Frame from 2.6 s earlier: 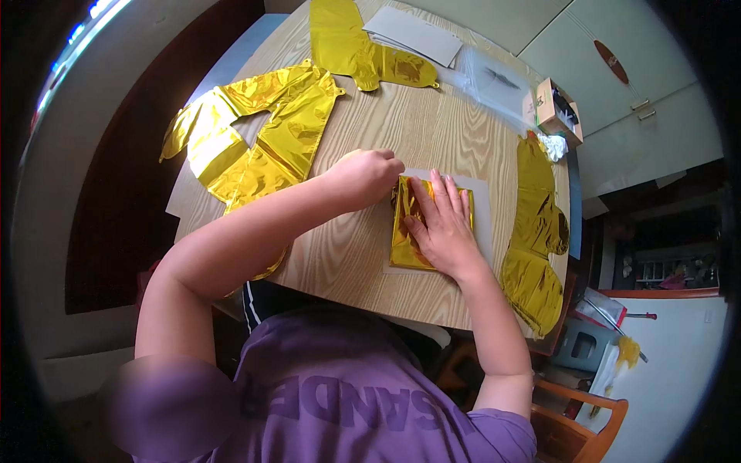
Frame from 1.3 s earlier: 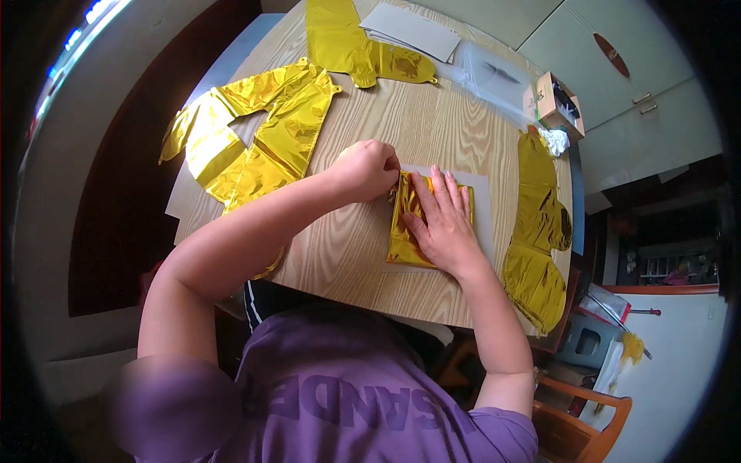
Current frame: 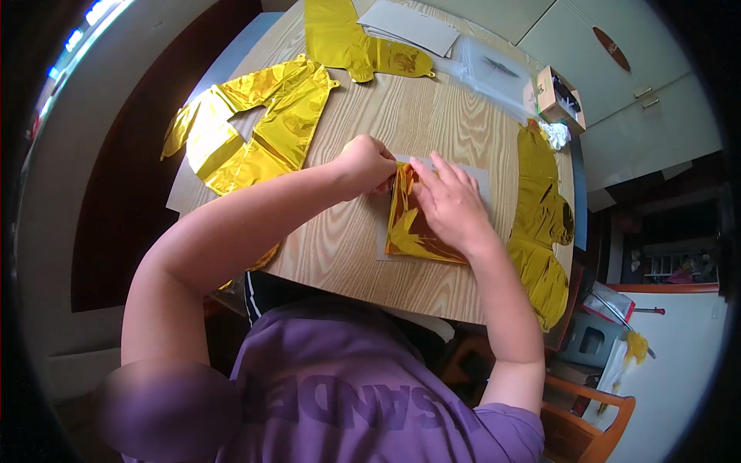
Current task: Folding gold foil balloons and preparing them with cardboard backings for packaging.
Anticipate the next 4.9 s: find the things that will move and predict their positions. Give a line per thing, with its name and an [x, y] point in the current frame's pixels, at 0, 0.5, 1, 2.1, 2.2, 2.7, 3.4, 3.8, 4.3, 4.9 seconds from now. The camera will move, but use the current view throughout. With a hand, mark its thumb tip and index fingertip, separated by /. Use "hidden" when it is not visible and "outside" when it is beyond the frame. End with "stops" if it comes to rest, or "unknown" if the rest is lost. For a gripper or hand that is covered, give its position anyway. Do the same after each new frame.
left hand: [397, 167]/[390, 172] [396, 166]/[389, 172] [399, 171]/[393, 179] [381, 216]/[388, 183] [384, 214]/[394, 182] [393, 224]/[398, 192] [399, 232]/[404, 191] [396, 231]/[401, 194] [397, 229]/[395, 195] [402, 243]/[402, 167]
right hand: [414, 191]/[416, 159] [401, 165]/[405, 168] [400, 165]/[404, 168] [395, 177]/[400, 175] [397, 175]/[401, 173] [398, 172]/[403, 171] [398, 170]/[405, 170] [433, 171]/[434, 155] [427, 222]/[453, 177] [433, 212]/[458, 169]

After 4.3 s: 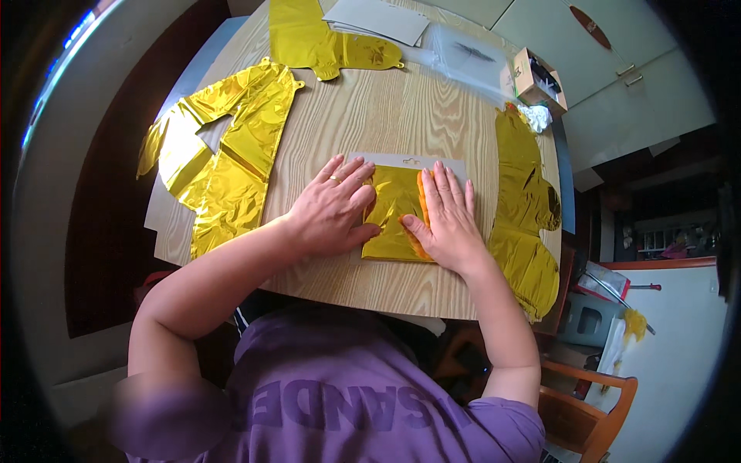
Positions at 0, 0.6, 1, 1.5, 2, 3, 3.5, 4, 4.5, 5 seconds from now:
folded gold foil balloon: [403, 214] [408, 208] [406, 205] [409, 200] [407, 199] [423, 196] [418, 207] [402, 208] stops
grey cardboard backing: [404, 208] [404, 208] [408, 200] [413, 196] [411, 195] [425, 193] [419, 204] [403, 205] stops
left hand: [374, 228]/[369, 194] [379, 243]/[374, 164] [395, 243]/[372, 169] [392, 242]/[369, 169] [393, 239]/[370, 170] [423, 237]/[425, 174] [404, 235]/[403, 161] [383, 235]/[379, 161] [386, 243]/[379, 170] [383, 223]/[373, 162]
right hand: [405, 219]/[429, 170] [411, 208]/[434, 161] [420, 201]/[439, 158] [423, 197]/[438, 156] [421, 195]/[437, 155] [449, 246]/[453, 228] [420, 217]/[443, 177] [407, 218]/[441, 179] [480, 76]/[486, 77] [472, 71]/[477, 74]

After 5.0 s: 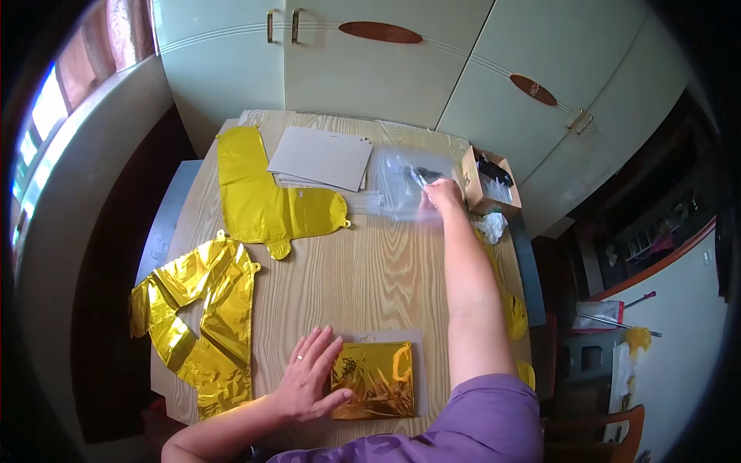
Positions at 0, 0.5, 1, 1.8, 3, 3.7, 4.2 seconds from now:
folded gold foil balloon: [370, 380] [370, 380] [371, 385] [371, 437] [382, 436] [373, 440] [350, 445]
grey cardboard backing: [370, 376] [370, 376] [368, 381] [370, 434] [383, 430] [368, 437] [348, 447]
clear plastic bag with warning text: [415, 185] [379, 280] [353, 302] [364, 349] [365, 359] [355, 362] [327, 369]
left hand: [352, 395]/[336, 339] [365, 269]/[402, 238] [322, 267]/[338, 245] [343, 371]/[339, 369] [334, 390]/[339, 384] [304, 406]/[289, 377] [291, 414]/[291, 369]
right hand: [425, 186]/[430, 186] [375, 245]/[384, 242] [383, 349]/[392, 328] [391, 449]/[383, 445] [396, 443]/[398, 439] [385, 447]/[394, 426] [364, 455]/[368, 439]

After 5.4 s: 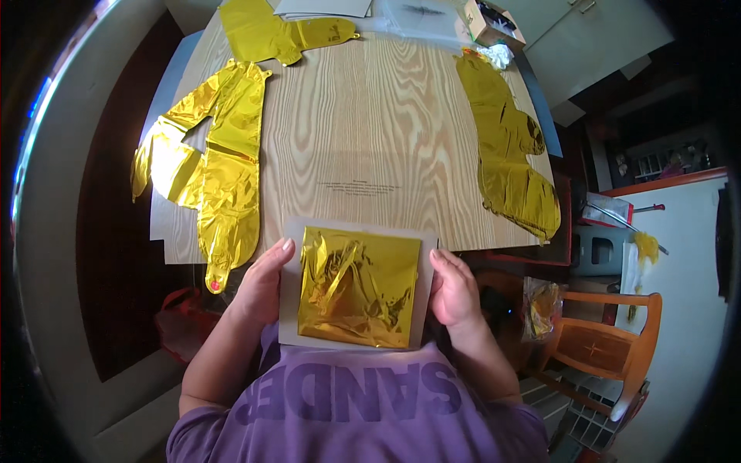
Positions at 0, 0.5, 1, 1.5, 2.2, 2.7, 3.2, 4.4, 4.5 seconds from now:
folded gold foil balloon: [359, 287] [358, 285] [359, 289] [360, 292] [372, 276] [373, 270] [377, 282] [374, 233] [371, 232]
grey cardboard backing: [358, 285] [355, 280] [358, 285] [359, 285] [368, 273] [371, 270] [374, 276] [373, 233] [370, 232]
clear plastic bag with warning text: [359, 203] [359, 195] [358, 209] [356, 218] [367, 211] [373, 215] [377, 224] [370, 233] [367, 231]
left hand: [290, 242]/[312, 236] [315, 272]/[311, 231] [315, 283]/[312, 246] [307, 298]/[315, 264] [337, 283]/[297, 212] [316, 266]/[309, 222] [316, 235]/[325, 212] [336, 285]/[282, 215] [337, 287]/[285, 214]
right hand: [432, 250]/[417, 249] [436, 260]/[414, 250] [413, 271]/[406, 271] [448, 269]/[427, 267] [413, 280]/[420, 244] [436, 272]/[428, 272] [437, 233]/[423, 239] [415, 273]/[420, 247] [415, 275]/[422, 245]

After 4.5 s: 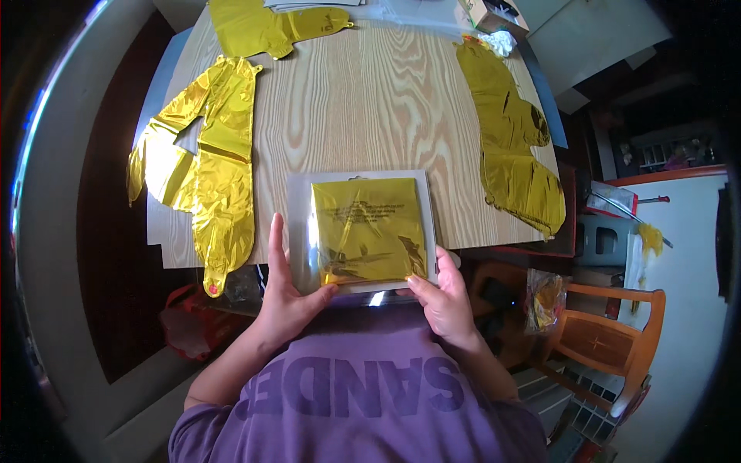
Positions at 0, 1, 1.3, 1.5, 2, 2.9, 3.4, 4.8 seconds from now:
folded gold foil balloon: [368, 230] [371, 194] [374, 187] [371, 183] [377, 188] [363, 192] [372, 185] [381, 199]
grey cardboard backing: [367, 230] [367, 196] [370, 189] [367, 185] [371, 189] [367, 193] [377, 189] [383, 197]
clear plastic bag with warning text: [364, 229] [364, 197] [367, 191] [364, 186] [368, 190] [367, 193] [377, 189] [383, 197]
left hand: [334, 288]/[279, 214] [355, 254]/[361, 230] [355, 240]/[358, 230] [357, 240]/[359, 230] [360, 243]/[365, 231] [386, 202]/[395, 163] [401, 209]/[417, 161] [325, 279]/[307, 255]
right hand: [414, 274]/[421, 242] [425, 257]/[431, 246] [387, 267]/[388, 250] [394, 257]/[390, 223] [392, 261]/[376, 228] [392, 256]/[399, 223] [417, 260]/[424, 245] [373, 263]/[373, 235]

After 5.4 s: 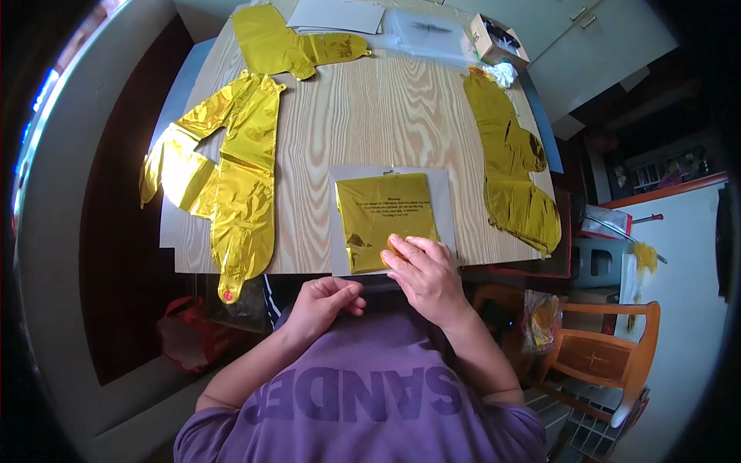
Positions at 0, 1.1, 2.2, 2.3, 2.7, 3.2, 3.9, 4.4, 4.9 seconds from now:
folded gold foil balloon: [387, 222] [388, 214] [387, 211] stops
thin clear plastic straw: hidden hidden hidden hidden hidden hidden [392, 59] [457, 181] [435, 257]
left hand: [353, 285]/[360, 290] [354, 263]/[356, 254] [356, 267]/[357, 258] [356, 270]/[355, 256] [370, 275]/[380, 226] [378, 267]/[386, 228] [380, 272]/[388, 232] [374, 260]/[374, 250] [373, 257]/[375, 247]
right hand: [394, 275]/[389, 255] [396, 292]/[395, 274] [398, 298]/[404, 276] [416, 297]/[423, 284] [430, 256]/[434, 236] [444, 162]/[443, 156] [401, 61]/[403, 57] [464, 181]/[466, 176] [442, 265]/[443, 267]

